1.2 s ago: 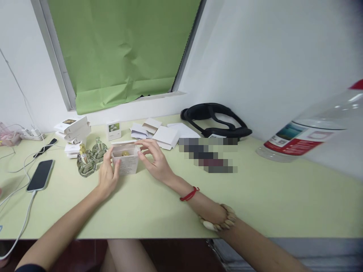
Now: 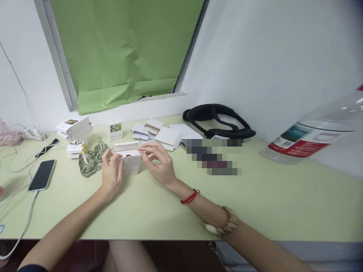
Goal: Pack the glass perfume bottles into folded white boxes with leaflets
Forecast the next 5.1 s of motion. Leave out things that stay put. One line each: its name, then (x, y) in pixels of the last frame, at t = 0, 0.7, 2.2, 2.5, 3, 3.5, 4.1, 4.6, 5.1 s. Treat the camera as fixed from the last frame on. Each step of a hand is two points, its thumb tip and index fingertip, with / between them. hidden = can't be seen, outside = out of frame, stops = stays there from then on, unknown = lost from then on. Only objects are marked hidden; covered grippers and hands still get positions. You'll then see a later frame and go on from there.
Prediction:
white perfume box with red picture: (128, 159) (129, 161) (129, 157) (142, 146) (132, 141) (120, 135) (119, 133) stops
left hand: (120, 162)/(121, 156) (118, 163)/(127, 157) (123, 164)/(123, 150) (123, 168)/(126, 161) (134, 180)/(134, 181) stops
right hand: (143, 153)/(137, 152) (140, 150)/(134, 150) (130, 165)/(132, 155) (138, 157)/(147, 146) (124, 155)/(139, 138) (117, 141)/(125, 135) (120, 143)/(126, 129) stops

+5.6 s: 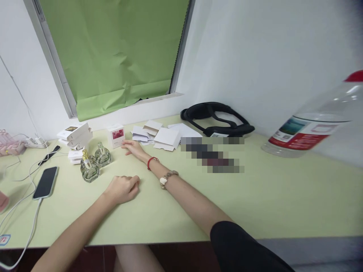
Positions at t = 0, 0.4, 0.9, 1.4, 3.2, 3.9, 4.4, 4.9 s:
plain white folding box liner: (167, 138) (167, 138) (167, 138) (167, 138) (152, 139) (138, 166) (135, 169) (127, 169)
left hand: (136, 185)/(136, 186) (135, 186)/(135, 187) (134, 184)/(135, 185) (123, 175)/(122, 180) (125, 171)/(123, 168) (136, 176)/(120, 153) (136, 177)/(125, 155) (119, 164)/(126, 165)
right hand: (123, 147)/(119, 142) (120, 153)/(117, 156) (121, 152)/(117, 155) (119, 151)/(116, 154) (138, 134)/(141, 136) (126, 159)/(126, 161) (119, 153)/(119, 158) (121, 149)/(119, 154)

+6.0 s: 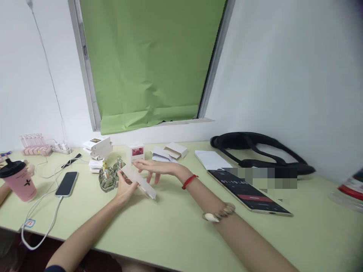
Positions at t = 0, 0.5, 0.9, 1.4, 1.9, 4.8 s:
plain white folding box liner: (139, 181) (137, 178) (136, 179) (139, 182) (166, 162) (188, 159)
white perfume box with yellow picture: (102, 148) (102, 148) (102, 148) (102, 148) (102, 148) (162, 167)
left hand: (142, 178)/(128, 171) (133, 171)/(132, 170) (134, 174)/(132, 172) (146, 186)/(136, 172) (141, 181)/(139, 171) (144, 182)/(151, 183)
right hand: (132, 165)/(131, 164) (136, 189)/(133, 175) (138, 189)/(135, 171) (137, 196)/(136, 173) (150, 173)/(163, 161) (171, 159)/(180, 157)

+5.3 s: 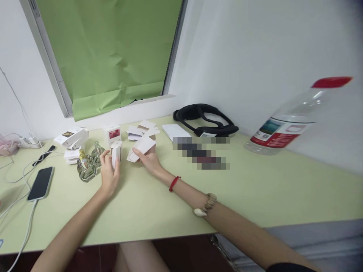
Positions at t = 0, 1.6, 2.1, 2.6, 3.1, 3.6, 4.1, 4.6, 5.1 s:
plain white folding box liner: (142, 147) (137, 146) (141, 145) (141, 144) (143, 146) (153, 143) (142, 146) stops
white perfume box with yellow picture: (116, 153) (123, 154) (120, 154) (118, 151) (118, 150) (122, 152) (121, 156) (119, 154) (119, 152)
left hand: (117, 159)/(116, 158) (118, 165)/(123, 162) (118, 164)/(119, 159) (115, 166)/(117, 157) (116, 166)/(118, 155) (117, 165)/(117, 155) (116, 162)/(116, 152) (118, 164)/(122, 154) (118, 162)/(124, 156)
right hand: (132, 148)/(142, 144) (127, 157)/(138, 140) (129, 155)/(141, 139) (128, 155)/(140, 139) (130, 155)/(135, 147) (158, 142)/(142, 140) (150, 139)/(133, 145) (142, 145)/(130, 149) (136, 148)/(133, 147)

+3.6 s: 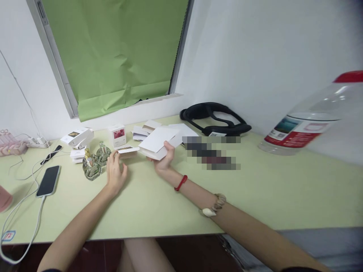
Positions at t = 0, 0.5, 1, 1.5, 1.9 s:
plain white folding box liner: (159, 143) (147, 145) stops
right hand: (164, 141)/(148, 139) (155, 138)/(138, 144) (147, 144)/(135, 149) (141, 147)/(139, 147) (137, 149)/(141, 146)

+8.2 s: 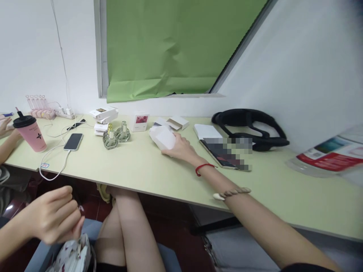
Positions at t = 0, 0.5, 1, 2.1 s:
white perfume box with yellow picture: (155, 135) (153, 140) (151, 142) (129, 157)
left hand: (82, 215)/(74, 222) (82, 222)/(72, 231) (109, 206)/(108, 201) (128, 150)/(116, 138)

